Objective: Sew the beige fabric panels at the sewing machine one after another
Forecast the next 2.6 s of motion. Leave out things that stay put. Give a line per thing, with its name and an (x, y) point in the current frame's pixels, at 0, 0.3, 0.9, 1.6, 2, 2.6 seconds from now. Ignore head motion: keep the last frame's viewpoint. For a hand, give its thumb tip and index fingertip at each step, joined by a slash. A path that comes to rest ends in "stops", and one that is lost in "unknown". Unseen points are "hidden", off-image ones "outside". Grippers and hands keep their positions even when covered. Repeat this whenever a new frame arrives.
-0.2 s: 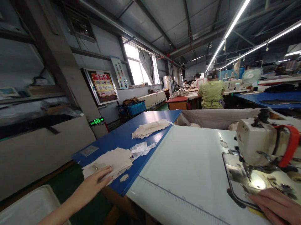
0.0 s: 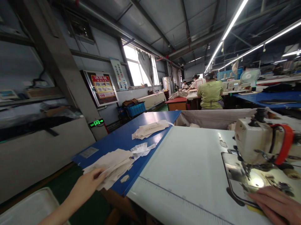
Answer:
beige zippered fabric panel: (108, 164) (108, 164) (116, 135) (196, 184) (192, 179) (201, 181)
left hand: (106, 171)/(108, 173) (105, 170)/(107, 175) (126, 140)/(129, 136) (224, 194)/(225, 182) (230, 196)/(226, 176) (150, 147)/(151, 149)

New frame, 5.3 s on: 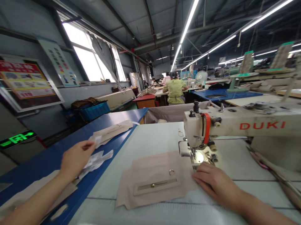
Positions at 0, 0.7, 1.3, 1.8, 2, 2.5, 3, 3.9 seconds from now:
beige zippered fabric panel: (156, 180) (152, 179) (156, 177) (156, 173) (155, 172) (154, 172) (156, 169) (161, 164)
small white label: (97, 141) (182, 168) (186, 168) (186, 169) (187, 169) (187, 169) (188, 167) (193, 159)
left hand: (96, 142)/(96, 147) (180, 168)/(185, 174) (184, 167)/(189, 172) (184, 166)/(190, 170) (184, 166)/(190, 170) (182, 169)/(189, 172) (187, 172)/(192, 166) (192, 163)/(196, 159)
right hand: (195, 178)/(195, 184) (199, 180)/(196, 183) (197, 179)/(195, 181) (198, 179)/(194, 181) (198, 179)/(195, 182) (197, 172)/(195, 174) (196, 170)/(195, 173) (198, 162)/(197, 163)

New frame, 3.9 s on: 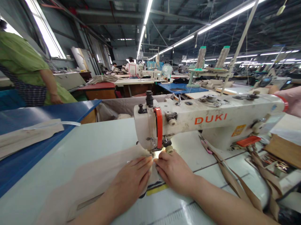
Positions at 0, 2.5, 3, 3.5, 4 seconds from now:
beige zippered fabric panel: (101, 189) outside stops
small white label: (153, 160) (68, 125) stops
left hand: (149, 171)/(155, 163) outside unknown

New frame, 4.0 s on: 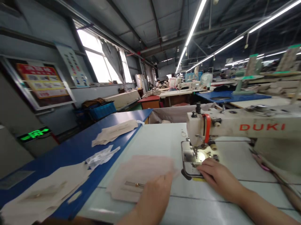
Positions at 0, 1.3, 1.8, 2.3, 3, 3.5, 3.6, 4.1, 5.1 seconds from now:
beige zippered fabric panel: (141, 178) (161, 178) (161, 178) (161, 178) (156, 173) (159, 171) (159, 171) (154, 171) (155, 171)
small white label: hidden hidden (110, 149) (109, 143) (196, 168) (199, 167) (197, 166) (192, 165) (194, 169)
left hand: (162, 180)/(171, 175) (113, 153)/(114, 153) (108, 150)/(107, 151) (107, 145)/(109, 147) (194, 169)/(193, 172) (196, 170)/(199, 169) (193, 168)/(197, 168) (187, 165)/(192, 169) (190, 167)/(193, 173)
right hand: (201, 170)/(197, 174) (197, 178)/(193, 179) (197, 179)/(191, 175) (197, 176)/(193, 177) (199, 165)/(202, 177) (195, 162)/(199, 173) (196, 162)/(201, 172) (198, 187)/(196, 187) (198, 181)/(197, 182)

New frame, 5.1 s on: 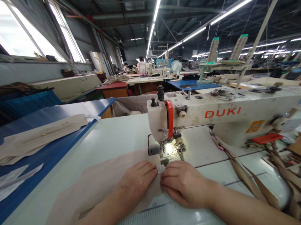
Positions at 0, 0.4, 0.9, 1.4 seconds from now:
beige zippered fabric panel: (106, 191) (103, 191) (117, 172) (119, 165)
small white label: (159, 171) (158, 168) (164, 153) (164, 150)
left hand: (154, 172)/(158, 175) (154, 180)/(160, 172) (160, 163)/(164, 156) (161, 159)/(165, 153)
right hand: (163, 186)/(162, 187) (163, 175)/(161, 176) (167, 160)/(167, 162) (167, 157)/(167, 161)

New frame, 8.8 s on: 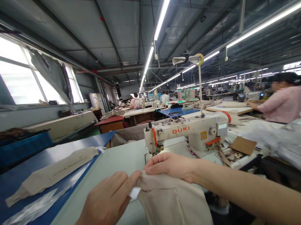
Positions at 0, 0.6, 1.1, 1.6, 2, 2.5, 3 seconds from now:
beige zippered fabric panel: (172, 201) (171, 205) (149, 193) (103, 187) (118, 201) (122, 193) (124, 182)
small white label: (135, 193) (135, 186) (117, 218) (122, 210) (124, 206) (143, 185) (143, 173)
left hand: (130, 185)/(140, 176) (144, 185)/(138, 200) (136, 215)/(140, 211) unknown
right hand: (141, 176)/(145, 175) (158, 198)/(162, 195) (135, 163)/(147, 172) (139, 158)/(135, 163) (154, 179)/(150, 181) (154, 179)/(155, 181) (154, 171)/(151, 172)

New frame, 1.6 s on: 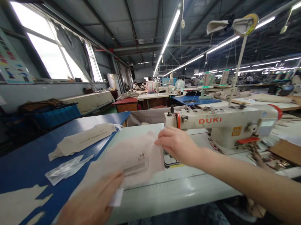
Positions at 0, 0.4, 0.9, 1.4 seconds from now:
beige zippered fabric panel: (123, 167) (135, 179) (139, 172) (141, 162)
small white label: (141, 193) (142, 186) (158, 167) (160, 157)
right hand: (160, 144)/(156, 148) (171, 165)/(166, 166) (172, 166)/(172, 167) (172, 158)/(169, 158)

